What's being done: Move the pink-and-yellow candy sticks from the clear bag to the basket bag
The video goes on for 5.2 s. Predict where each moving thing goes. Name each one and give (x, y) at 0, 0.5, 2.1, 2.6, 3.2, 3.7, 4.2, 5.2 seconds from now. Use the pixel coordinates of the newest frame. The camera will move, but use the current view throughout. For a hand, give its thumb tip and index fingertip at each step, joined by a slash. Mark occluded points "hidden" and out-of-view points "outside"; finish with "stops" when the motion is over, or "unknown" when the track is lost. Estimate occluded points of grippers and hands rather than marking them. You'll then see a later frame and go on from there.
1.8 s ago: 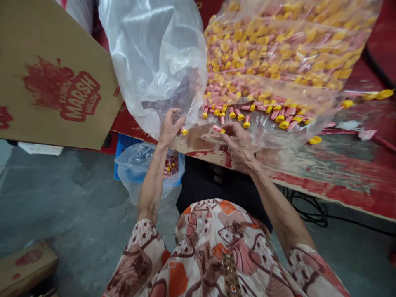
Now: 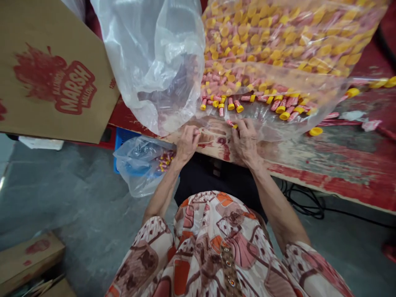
pink candy stick with yellow cap: (233, 125) (221, 131) (227, 122) (218, 130) (220, 122) (217, 130) hidden hidden
clear candy tube with yellow end: hidden hidden hidden hidden (182, 111) (193, 138) hidden hidden
left hand: (199, 129)/(194, 131) (169, 146)/(164, 138) (211, 134)/(218, 129) (180, 91)/(184, 91) (184, 104)/(183, 99) (206, 129)/(206, 127) (218, 128)/(217, 128) (212, 130)/(210, 131)
right hand: (235, 128)/(228, 124) (223, 134)/(219, 133) (226, 125)/(226, 124) (220, 132)/(214, 131) (219, 124)/(217, 124) (217, 131)/(214, 131) (236, 124)/(230, 117) (225, 124)/(223, 123)

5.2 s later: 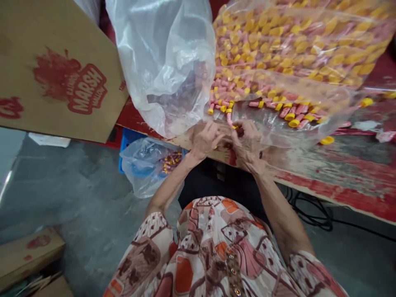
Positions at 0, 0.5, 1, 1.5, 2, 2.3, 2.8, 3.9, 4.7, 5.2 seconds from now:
pink candy stick with yellow cap: (231, 123) (228, 129) (219, 132) (224, 135) (226, 134) hidden hidden hidden hidden hidden
pink candy stick with yellow cap: hidden hidden hidden hidden hidden hidden (240, 117) (225, 127) hidden hidden
pink candy stick with yellow cap: (256, 104) (256, 104) (256, 104) (256, 104) (256, 104) (256, 104) (256, 104) (256, 104) (254, 104) (256, 115)
left hand: (218, 134)/(216, 135) (169, 130)/(170, 127) (180, 112)/(176, 109) (215, 121)/(211, 120) (226, 128)/(222, 126) (230, 137)/(232, 135) (226, 135)/(224, 134) (189, 109)/(186, 110) (218, 129)/(219, 128) (222, 127)/(222, 127)
right hand: (232, 129)/(230, 127) (229, 134)/(226, 130) (220, 132)/(218, 131) (223, 136)/(227, 136) (228, 136)/(228, 132) (238, 117)/(235, 114) (237, 116)/(242, 122) (228, 123)/(229, 132) (257, 109)/(254, 103) (251, 114)/(254, 117)

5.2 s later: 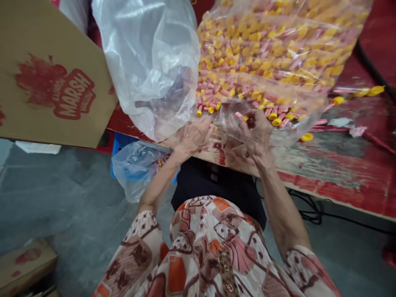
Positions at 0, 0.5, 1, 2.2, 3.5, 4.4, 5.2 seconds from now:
pink candy stick with yellow cap: (241, 116) (212, 132) (212, 129) (216, 135) hidden hidden hidden
left hand: (211, 129)/(211, 129) (159, 154)/(159, 152) (186, 94)/(185, 98) (199, 125)/(198, 126) (213, 134)/(214, 136) unknown
right hand: (237, 116)/(240, 118) (213, 133)/(211, 133) (214, 131)/(212, 130) (214, 135)/(214, 132) (242, 102)/(241, 102) (206, 125)/(208, 126) (235, 121)/(231, 119)

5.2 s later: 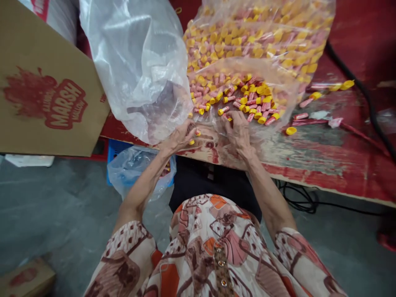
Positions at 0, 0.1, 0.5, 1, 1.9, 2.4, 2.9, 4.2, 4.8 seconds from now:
pink candy stick with yellow cap: (228, 119) (222, 122) (211, 131) (214, 128) (199, 135) (194, 135) hidden hidden hidden
clear candy tube with yellow end: hidden hidden hidden hidden hidden (160, 122) (197, 136) hidden hidden
left hand: (195, 131)/(195, 129) (196, 131)/(196, 129) (197, 132)/(196, 130) (197, 131)/(196, 129) (157, 112)/(153, 107) (163, 122)/(160, 117) (194, 138)/(195, 136) (169, 121)/(170, 115) (172, 97)/(168, 100)
right hand: (225, 120)/(222, 119) (220, 123)/(216, 121) (211, 133)/(205, 130) (215, 132)/(210, 126) (203, 139)/(196, 133) (193, 136)/(195, 135) (203, 137)/(202, 133) (203, 139)/(196, 133) (203, 133)/(199, 132)

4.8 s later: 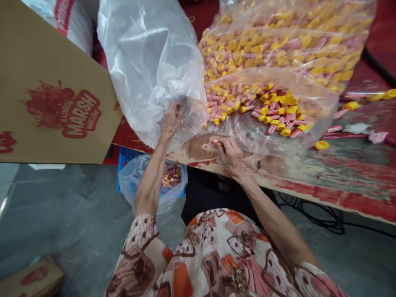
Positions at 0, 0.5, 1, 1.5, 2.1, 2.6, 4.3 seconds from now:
clear candy tube with yellow end: hidden (198, 156) (198, 154) hidden hidden (187, 158) hidden
pink candy stick with yellow cap: hidden hidden hidden hidden (254, 112) hidden (216, 145)
left hand: (185, 105)/(181, 109) (208, 146)/(211, 142) (210, 142)/(203, 142) (221, 143)/(218, 147) (221, 142)/(225, 136) (187, 155)/(189, 152) (211, 137)/(206, 140)
right hand: (219, 144)/(214, 142) (214, 143)/(211, 144) (213, 146)/(212, 142) (273, 137)/(265, 130) (254, 111)/(249, 112) unknown

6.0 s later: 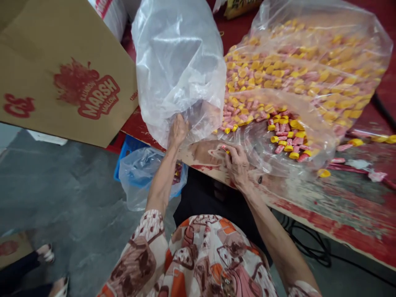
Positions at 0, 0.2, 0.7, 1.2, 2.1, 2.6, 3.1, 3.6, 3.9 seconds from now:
pink candy stick with yellow cap: (225, 149) (226, 144) (217, 153) (220, 155) hidden hidden hidden hidden hidden
clear candy tube with yellow end: hidden (185, 130) (203, 154) (206, 160) hidden hidden hidden hidden hidden
pink candy stick with yellow cap: hidden hidden hidden hidden (235, 145) (224, 148) (230, 145) (222, 149) hidden
clear candy tube with yellow end: hidden hidden hidden hidden hidden hidden (184, 126) (212, 146) hidden
left hand: (189, 118)/(185, 118) (187, 118)/(182, 119) (211, 143)/(210, 143) (220, 147)/(216, 147) (216, 150)/(214, 151) (172, 135)/(172, 139) (188, 123)/(183, 121) (221, 145)/(215, 145) (224, 151)/(225, 150)
right hand: (228, 152)/(222, 146) (226, 148)/(223, 144) (216, 153)/(218, 149) (220, 156)/(216, 147) (235, 146)/(236, 145) (223, 150)/(221, 149) (227, 144)/(227, 146) (227, 147)/(223, 151) (270, 135)/(265, 128)

